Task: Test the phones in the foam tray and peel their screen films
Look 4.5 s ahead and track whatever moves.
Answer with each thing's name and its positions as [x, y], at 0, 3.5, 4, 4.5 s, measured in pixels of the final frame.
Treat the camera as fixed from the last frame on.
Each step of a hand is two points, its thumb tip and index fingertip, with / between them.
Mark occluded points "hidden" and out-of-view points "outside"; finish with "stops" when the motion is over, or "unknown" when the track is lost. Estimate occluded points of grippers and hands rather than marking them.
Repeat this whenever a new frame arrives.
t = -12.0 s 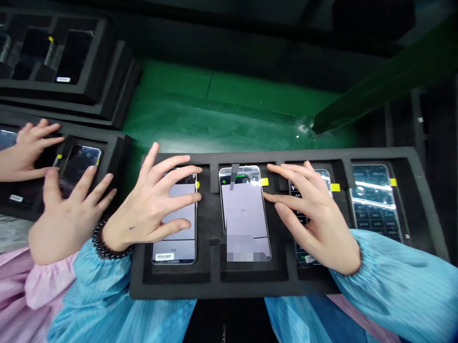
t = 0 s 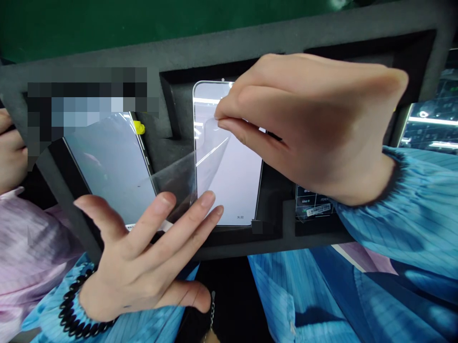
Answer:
black foam tray with phones: [279, 152] hidden [227, 123] [247, 140]
clear screen film with yellow tab: [188, 176] [243, 156] stops
clear screen film with yellow tab: [111, 171] [58, 208] [61, 193] [64, 178]
right hand: [226, 99]/[227, 122] [71, 232]/[127, 236] unknown

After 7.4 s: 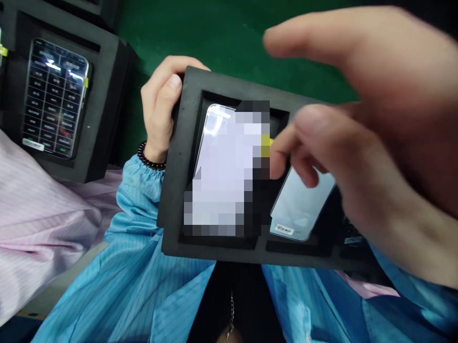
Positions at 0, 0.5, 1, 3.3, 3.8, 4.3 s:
black foam tray with phones: [329, 191] [347, 202] stops
left hand: [182, 73]/[208, 73] [173, 261]/[189, 212] [175, 280]/[180, 219] [176, 267]/[172, 215] [200, 219]/[196, 198] [217, 229]/[229, 176]

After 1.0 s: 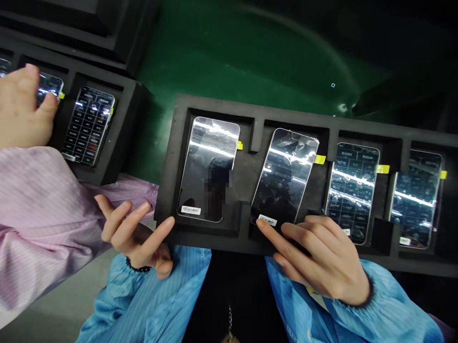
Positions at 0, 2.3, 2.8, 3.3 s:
left hand: [165, 266]/[176, 217] [168, 257]/[169, 214] [193, 217]/[191, 200] [200, 213]/[214, 172]
right hand: [275, 246]/[262, 221] [276, 246]/[263, 221] [284, 262]/[270, 229] [354, 205]/[330, 186]

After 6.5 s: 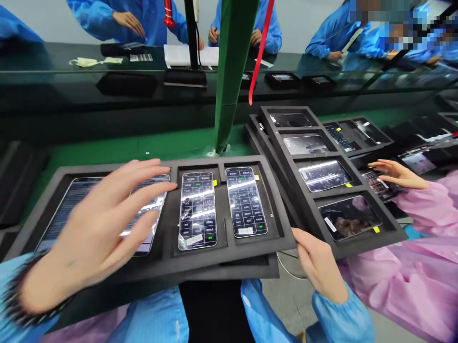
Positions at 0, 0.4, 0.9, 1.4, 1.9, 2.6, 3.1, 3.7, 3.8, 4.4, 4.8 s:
black foam tray with phones: [170, 217] [161, 229] [157, 232] stops
right hand: [294, 237]/[277, 223] [310, 243]/[290, 219] [262, 222]/[254, 200] [264, 218]/[261, 196] [278, 223]/[268, 210] [262, 213]/[252, 203] [253, 277]/[235, 264] [241, 279]/[229, 255] stops

